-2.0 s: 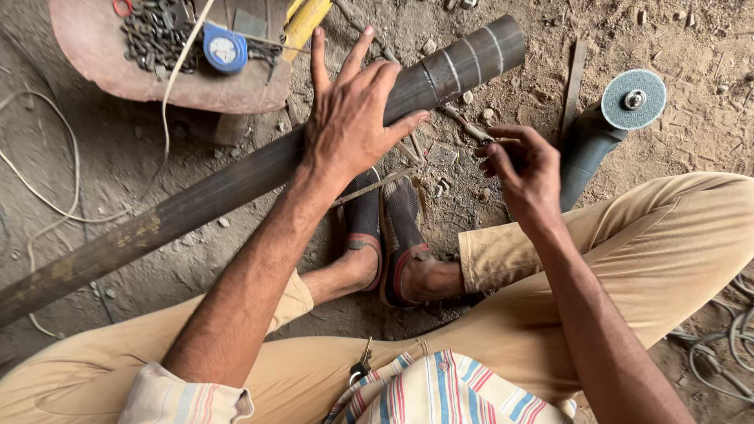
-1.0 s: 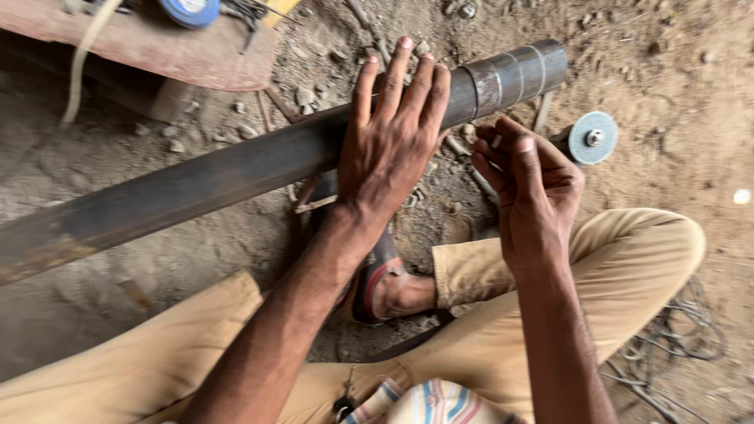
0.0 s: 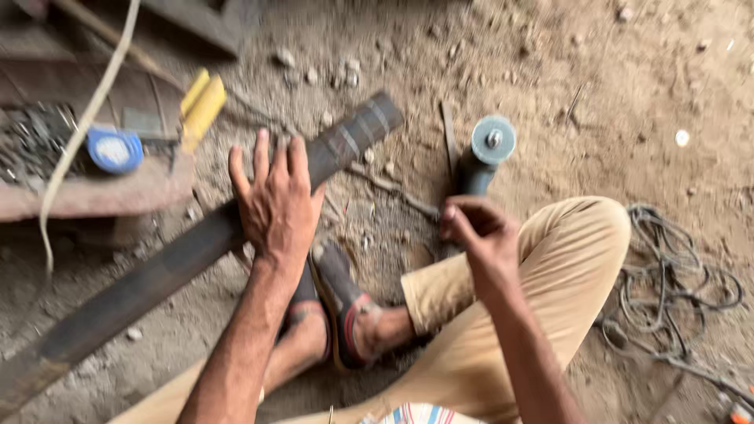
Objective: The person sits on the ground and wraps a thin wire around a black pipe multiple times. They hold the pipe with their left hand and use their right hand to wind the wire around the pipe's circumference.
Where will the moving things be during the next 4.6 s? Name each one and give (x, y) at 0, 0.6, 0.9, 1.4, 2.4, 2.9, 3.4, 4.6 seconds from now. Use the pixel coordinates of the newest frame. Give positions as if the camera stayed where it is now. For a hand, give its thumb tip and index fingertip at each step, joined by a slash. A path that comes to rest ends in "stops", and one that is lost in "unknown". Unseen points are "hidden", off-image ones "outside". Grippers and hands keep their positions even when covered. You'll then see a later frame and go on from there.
long black metal pipe: (194, 251) (155, 294) (176, 290) (184, 299) (201, 285) (212, 274) (205, 296) (203, 292)
left hand: (323, 189)/(295, 137) (328, 187)/(311, 148) (304, 172)/(306, 162) (300, 192)/(295, 189) (366, 194)/(335, 148) (372, 188)/(341, 143) (376, 200)/(344, 155) (357, 202)/(332, 162)
right hand: (448, 214)/(446, 207) (393, 168)/(388, 162) (349, 162)/(349, 156) (331, 188)/(331, 185) (432, 218)/(432, 216) (434, 212)/(435, 210) (440, 220)/(440, 219) (424, 218)/(423, 213)

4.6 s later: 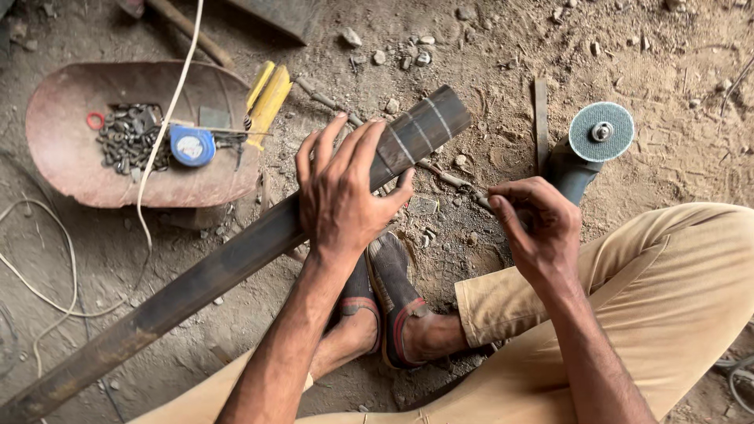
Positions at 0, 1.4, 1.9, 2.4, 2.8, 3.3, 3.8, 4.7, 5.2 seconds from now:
long black metal pipe: (230, 263) (221, 301) (229, 288) (238, 286) (216, 300) (214, 301) (232, 292) (253, 276) (254, 273)
small white chalk piece: hidden hidden (353, 204) (361, 200) (322, 216) (320, 218) hidden hidden hidden
left hand: (408, 173)/(378, 122) (381, 232)/(337, 184) (370, 224)/(333, 191) (368, 225)/(333, 190) (339, 223)/(324, 215) (333, 226)/(311, 212) (351, 230)/(321, 198) (375, 225)/(332, 192) (377, 224)/(335, 188)
right hand: (495, 197)/(494, 190) (427, 227)/(433, 222) (358, 202)/(358, 198) (361, 193)/(370, 198) (316, 225)/(321, 224) (320, 223)/(320, 220) (350, 199)/(345, 198) (349, 213)/(350, 212) (343, 212)/(346, 210)

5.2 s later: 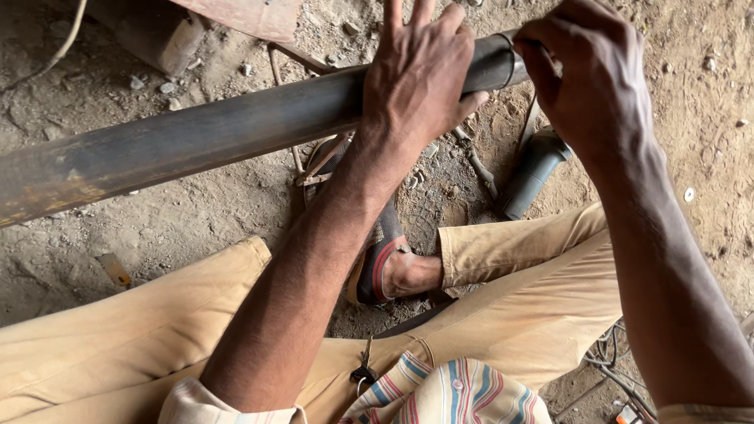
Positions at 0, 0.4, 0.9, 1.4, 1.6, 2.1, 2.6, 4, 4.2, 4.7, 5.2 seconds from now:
left hand: (485, 93)/(451, 35) (485, 92)/(447, 46) (485, 90)/(451, 55) (484, 92)/(451, 49) (484, 90)/(447, 47) (475, 93)/(439, 41) (482, 91)/(446, 30) (473, 88)/(462, 14) (492, 76)/(462, 14) (490, 79)/(459, 14) (490, 78)/(450, 21)
right hand: (522, 42)/(525, 42) (514, 37)/(520, 38) (508, 17)/(513, 11) (501, 24)/(497, 10) (504, 24)/(498, 12) (505, 43)/(511, 43) (519, 62)/(521, 62) (571, 81)/(571, 79) (550, 63)/(552, 60) (539, 54)/(540, 54) (536, 24)/(540, 25)

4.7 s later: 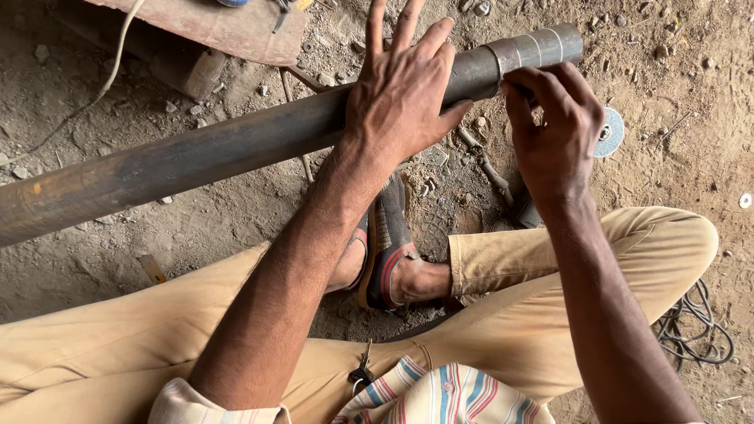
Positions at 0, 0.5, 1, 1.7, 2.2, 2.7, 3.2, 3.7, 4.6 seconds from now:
small white chalk piece: (501, 82) hidden hidden (527, 74) (509, 61) (501, 48) hidden hidden (493, 76)
left hand: (468, 104)/(436, 47) (468, 103)/(428, 53) (467, 103)/(431, 52) (464, 88)/(441, 36) (481, 95)/(439, 34) (474, 95)/(435, 40) (431, 87)/(442, 46) (472, 97)/(438, 47) (474, 101)/(425, 53)
right hand: (510, 81)/(511, 81) (498, 56)/(502, 56) (493, 29)/(499, 22) (537, 69)/(534, 72) (520, 61)/(520, 61) (510, 46)/(514, 45) (494, 37)/(501, 35) (566, 24)/(562, 31) (503, 79)/(507, 78)

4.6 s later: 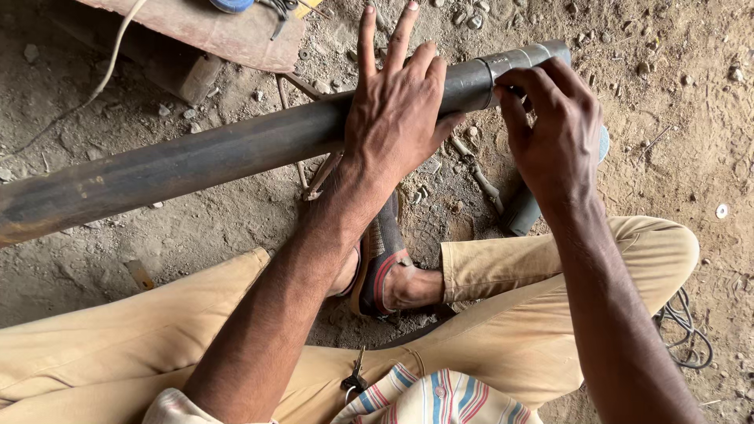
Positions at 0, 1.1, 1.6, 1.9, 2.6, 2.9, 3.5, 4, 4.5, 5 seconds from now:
long black metal pipe: (273, 139) (261, 148) (263, 144) (268, 144) (292, 151) (274, 164) (265, 179) (258, 197) (270, 173) (265, 185)
small white chalk piece: (494, 86) hidden hidden hidden hidden hidden (572, 162) (551, 178) (531, 166) (533, 169)
left hand: (473, 110)/(425, 62) (446, 126)/(418, 77) (468, 128)/(447, 54) (495, 121)/(480, 50) (484, 123)/(478, 65) (475, 131)/(470, 76) (495, 139)/(468, 86) (471, 151)/(461, 86) (446, 139)/(457, 81) (454, 143)/(460, 76)
right hand: (503, 89)/(507, 89) (457, 39)/(465, 34) (529, 98)/(531, 106) (521, 162)/(521, 162) (542, 190)/(545, 188) (554, 196)/(555, 194) (576, 165)/(573, 162) (557, 180)/(553, 179) (539, 166)/(536, 170) (541, 169)/(538, 173)

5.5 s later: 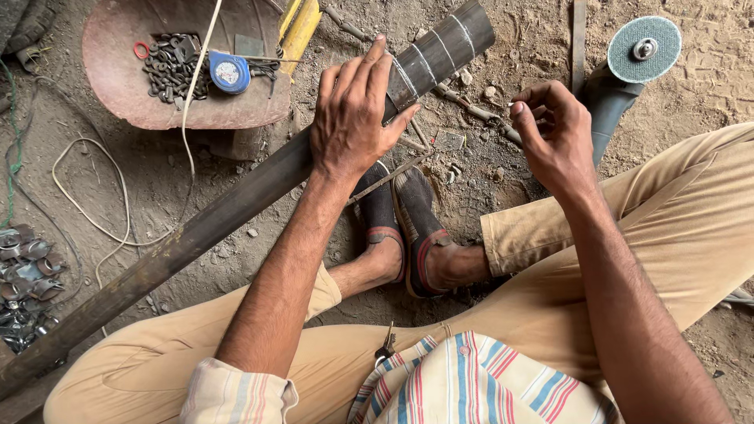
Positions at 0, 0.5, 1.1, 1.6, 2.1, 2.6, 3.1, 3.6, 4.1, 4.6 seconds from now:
long black metal pipe: (247, 196) (241, 198) (245, 188) (247, 192) (246, 192) (248, 190) (253, 191) (254, 191) (256, 191) (262, 183)
small white chalk piece: (511, 105) (514, 103) (500, 99) (502, 99) (503, 100) (513, 96) (517, 93) stops
right hand: (516, 102)/(521, 106) (518, 101)/(524, 105) (506, 97)/(512, 101) (507, 98)/(513, 102) (509, 97)/(513, 101) (519, 94)/(522, 99) (523, 91)/(526, 94) stops

